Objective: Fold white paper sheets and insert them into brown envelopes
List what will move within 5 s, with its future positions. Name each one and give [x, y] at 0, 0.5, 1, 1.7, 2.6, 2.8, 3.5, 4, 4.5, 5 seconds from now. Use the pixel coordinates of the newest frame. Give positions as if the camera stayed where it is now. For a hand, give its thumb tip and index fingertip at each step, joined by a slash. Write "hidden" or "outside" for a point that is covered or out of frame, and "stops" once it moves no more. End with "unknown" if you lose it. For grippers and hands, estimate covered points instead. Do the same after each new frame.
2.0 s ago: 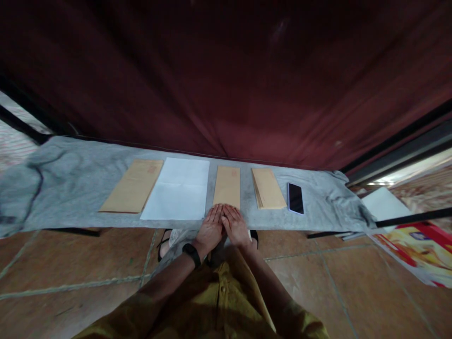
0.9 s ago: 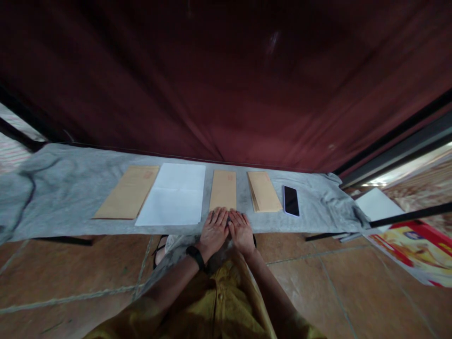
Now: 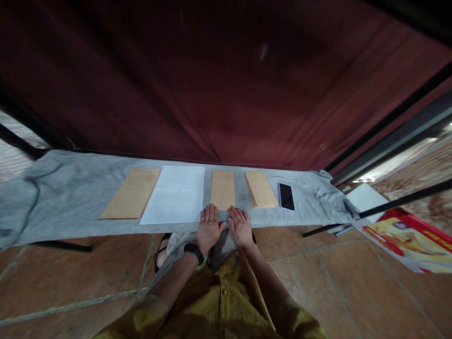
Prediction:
brown envelope: [222, 190] [223, 190] [223, 190] [223, 189] [224, 186] [225, 184] [231, 178] [227, 189] stops
left hand: [223, 222]/[217, 209] [223, 221]/[218, 209] [219, 207]/[214, 204] [218, 206]/[211, 199] [217, 206]/[216, 207] [220, 205]/[217, 207] [226, 200]/[225, 207] [230, 209]/[225, 214] [226, 210]/[219, 212] [222, 212]/[218, 207]
right hand: [231, 220]/[228, 211] [234, 220]/[232, 210] [233, 219]/[231, 209] [225, 220]/[223, 209] [231, 220]/[230, 209] [231, 218]/[230, 207] [241, 201]/[239, 203] [233, 208]/[234, 214] [238, 208]/[240, 212] [230, 220]/[227, 211]

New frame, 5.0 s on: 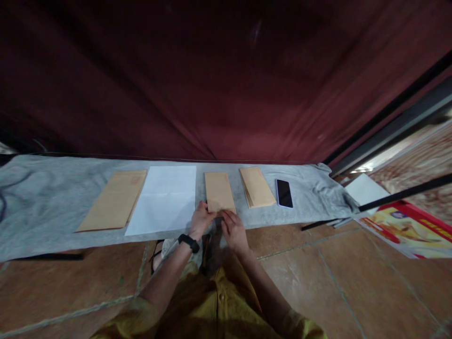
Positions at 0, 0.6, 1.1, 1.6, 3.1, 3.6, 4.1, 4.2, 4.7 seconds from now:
right hand: [225, 223]/[222, 213] [231, 224]/[228, 213] [236, 222]/[234, 211] [232, 214]/[227, 215] [224, 227]/[220, 215] [232, 226]/[229, 215] stops

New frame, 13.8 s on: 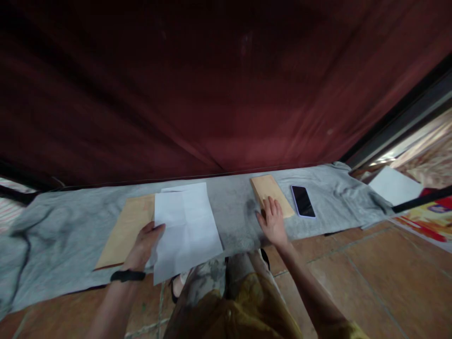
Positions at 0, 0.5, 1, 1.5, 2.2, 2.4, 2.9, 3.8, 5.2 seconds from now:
white paper sheet: hidden hidden [82, 263] [211, 220] [228, 220] [229, 220] [230, 220] [224, 217] [226, 234]
right hand: [258, 216]/[262, 201] [205, 236]/[205, 221] [200, 235]/[200, 223] [237, 215]/[227, 218] [250, 214]/[250, 209] [250, 214]/[251, 206] [250, 212]/[249, 208] [253, 212]/[254, 209] [252, 235]/[245, 232]

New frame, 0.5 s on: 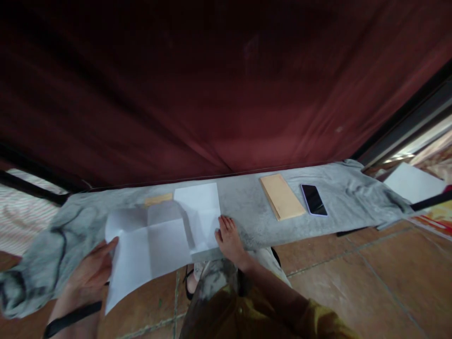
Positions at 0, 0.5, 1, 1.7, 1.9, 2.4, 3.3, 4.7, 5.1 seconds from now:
white paper sheet: hidden [116, 253] [227, 215] [241, 218] [241, 217] [243, 217] [239, 212] [240, 230] [239, 226]
right hand: [218, 233]/[218, 219] [214, 232]/[213, 221] [249, 212]/[239, 216] [261, 212]/[261, 207] [261, 212]/[261, 205] [261, 211]/[259, 206] [265, 209]/[266, 206] [264, 232]/[257, 229] [264, 232]/[257, 221]

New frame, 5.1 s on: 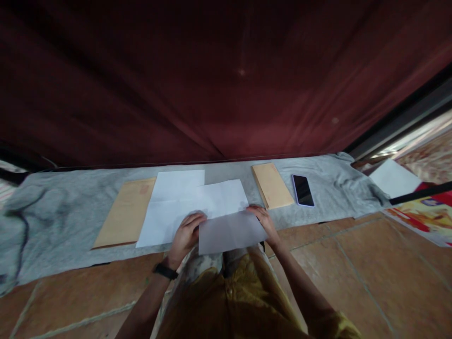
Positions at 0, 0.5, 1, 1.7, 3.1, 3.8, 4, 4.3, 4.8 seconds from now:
white paper sheet: [226, 217] [222, 197] [224, 201] [224, 202] [226, 201] [223, 197] stops
left hand: [198, 229]/[208, 222] [204, 215]/[202, 221] [206, 215]/[202, 224] [205, 216]/[202, 223] [203, 219]/[202, 221] [203, 214]/[201, 215] [202, 214]/[199, 209] stops
right hand: [251, 222]/[245, 211] [246, 203]/[247, 196] [247, 205]/[248, 197] [246, 206]/[247, 198] [250, 206]/[249, 200] [247, 205]/[249, 199] [247, 205]/[249, 197] stops

